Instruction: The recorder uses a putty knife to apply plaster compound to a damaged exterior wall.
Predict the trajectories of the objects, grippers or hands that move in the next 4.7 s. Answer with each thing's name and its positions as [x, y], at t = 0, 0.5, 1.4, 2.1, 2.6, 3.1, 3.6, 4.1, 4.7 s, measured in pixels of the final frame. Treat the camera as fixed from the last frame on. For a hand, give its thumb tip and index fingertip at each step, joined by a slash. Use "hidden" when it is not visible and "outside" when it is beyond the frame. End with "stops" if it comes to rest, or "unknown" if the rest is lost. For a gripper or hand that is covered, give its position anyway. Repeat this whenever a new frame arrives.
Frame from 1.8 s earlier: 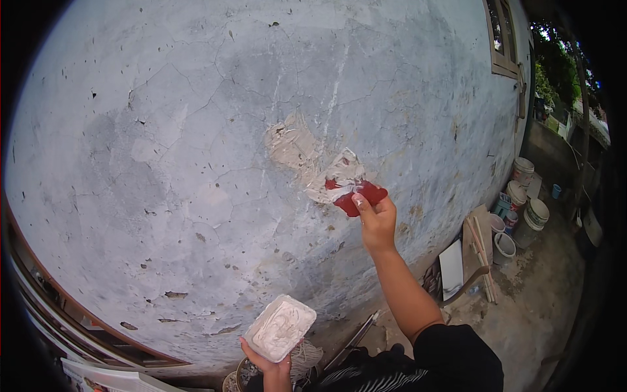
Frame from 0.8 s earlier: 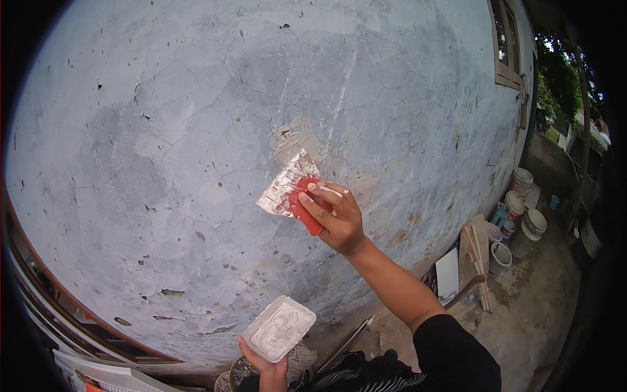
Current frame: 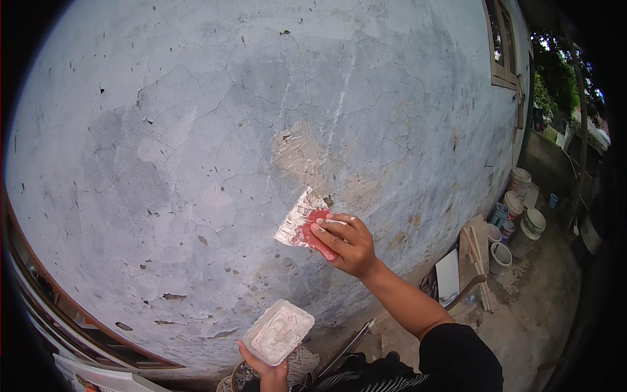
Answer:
red putty knife: [307, 222] [294, 209] [304, 220] [371, 174] [287, 157] [314, 169] [310, 150] [336, 129] [306, 159]
right hand: [317, 242]/[312, 229] [310, 227]/[297, 214] [316, 241]/[305, 229] [377, 188]/[376, 177] [297, 182]/[284, 164] [328, 191]/[316, 177] [318, 148]/[317, 150] [348, 148]/[343, 128] [310, 185]/[296, 166]

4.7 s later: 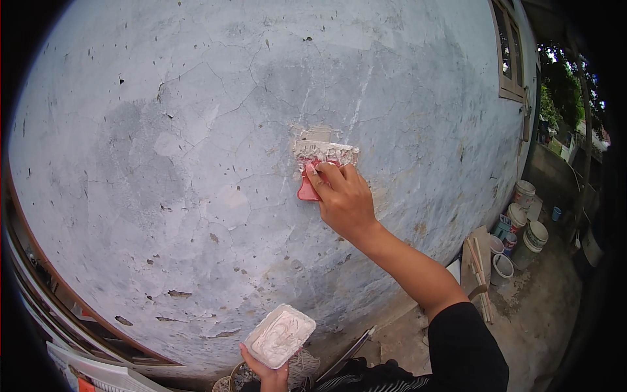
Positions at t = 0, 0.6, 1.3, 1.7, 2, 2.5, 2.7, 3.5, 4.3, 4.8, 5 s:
red putty knife: [321, 164] [335, 157] [336, 208] [350, 185] [327, 189] [340, 150] [365, 144] [417, 185] [390, 277] [396, 286] [391, 291]
plastic tub of plaster: [280, 336] [281, 337] [281, 340] [283, 337] [281, 339] [279, 340] [279, 340] [298, 339] [352, 328] [363, 326] [361, 323]
left hand: [237, 345]/[262, 326] [238, 345]/[263, 326] [238, 349]/[262, 329] [239, 347]/[263, 328] [237, 348]/[262, 328] [235, 349]/[259, 330] [234, 349]/[259, 329] [253, 347]/[280, 327] [305, 342]/[328, 319] [320, 346]/[338, 318] unknown
right hand: [324, 189]/[311, 170] [344, 183]/[327, 160] [352, 222]/[334, 211] [357, 188]/[353, 181] [335, 190]/[335, 187] [352, 147]/[357, 144] [374, 138]/[377, 136] [430, 184]/[423, 185] [399, 280]/[402, 273] [405, 282]/[405, 282] [397, 286]/[396, 284]

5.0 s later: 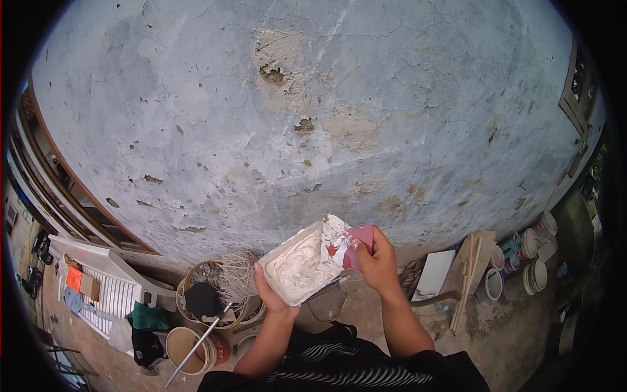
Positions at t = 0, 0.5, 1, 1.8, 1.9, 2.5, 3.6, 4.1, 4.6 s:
red putty knife: [345, 244] [341, 230] [342, 205] [329, 188] [328, 187] [323, 154] [262, 119] [264, 113] [280, 77]
plastic tub of plaster: [300, 263] [301, 256] [290, 235] [272, 221] [271, 221] [261, 220] [243, 227] stops
right hand: [355, 241]/[355, 239] [352, 227]/[351, 223] [350, 211]/[353, 205] [338, 196]/[343, 190] [338, 195]/[342, 189] [338, 165]/[345, 155] [268, 145]/[258, 125] [273, 137]/[261, 122] [283, 110]/[268, 90]

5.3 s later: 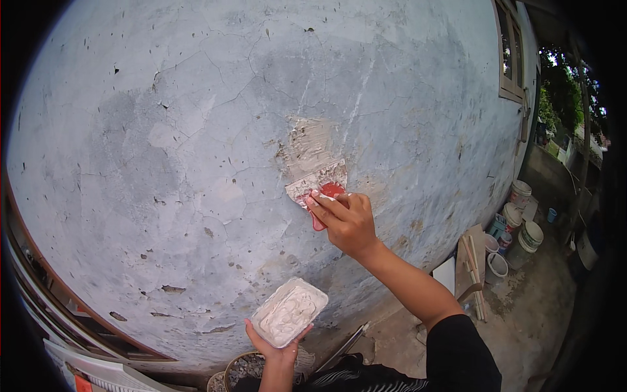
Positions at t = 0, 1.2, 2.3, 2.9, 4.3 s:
red putty knife: [319, 190] [310, 158] [278, 185] [310, 144] [286, 212]
plastic tub of plaster: [289, 313] [288, 315] [286, 320] [280, 324] [284, 318]
left hand: [242, 320]/[274, 301] [242, 324]/[272, 304] [240, 329]/[271, 309] [236, 335]/[266, 313] [242, 327]/[270, 307]
right hand: [324, 213]/[311, 202] [319, 159]/[322, 158] [279, 210]/[276, 187] [308, 160]/[305, 139] [287, 234]/[273, 211]

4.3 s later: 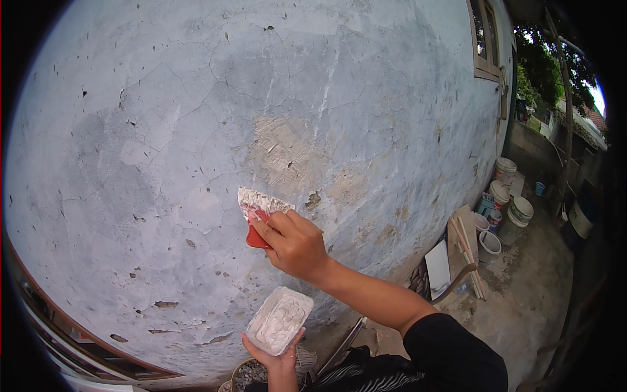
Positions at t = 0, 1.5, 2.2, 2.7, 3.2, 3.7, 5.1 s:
red putty knife: [264, 215] [327, 151] [269, 217] [298, 247] [329, 261] [314, 272] [326, 261]
plastic tub of plaster: [279, 320] [276, 323] [283, 320] [291, 314] [295, 305] [298, 314] [291, 316]
left hand: [238, 334]/[263, 312] [235, 338]/[259, 315] [242, 333]/[268, 310] [247, 324]/[275, 302] [245, 318]/[274, 294] [251, 323]/[279, 302] [245, 327]/[273, 306]
right hand: [267, 237]/[250, 215] [325, 174]/[321, 154] [282, 232]/[269, 214] [310, 252]/[302, 240] [338, 259]/[337, 253] [326, 271]/[329, 267] [342, 259]/[341, 256]

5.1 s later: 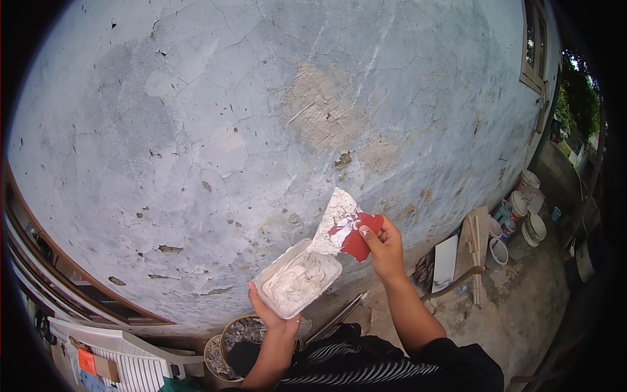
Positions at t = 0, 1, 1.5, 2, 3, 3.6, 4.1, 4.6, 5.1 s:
red putty knife: [345, 226] [372, 136] [366, 139] [317, 152] [326, 154] [306, 152] [300, 191] [379, 135] [375, 206]
right hand: [361, 228]/[361, 224] [382, 153]/[392, 151] [371, 150]/[378, 147] [334, 179]/[330, 174] [333, 184]/[337, 189] [302, 177]/[303, 175] [303, 213]/[305, 210] [378, 155]/[381, 153] [384, 218]/[386, 215]

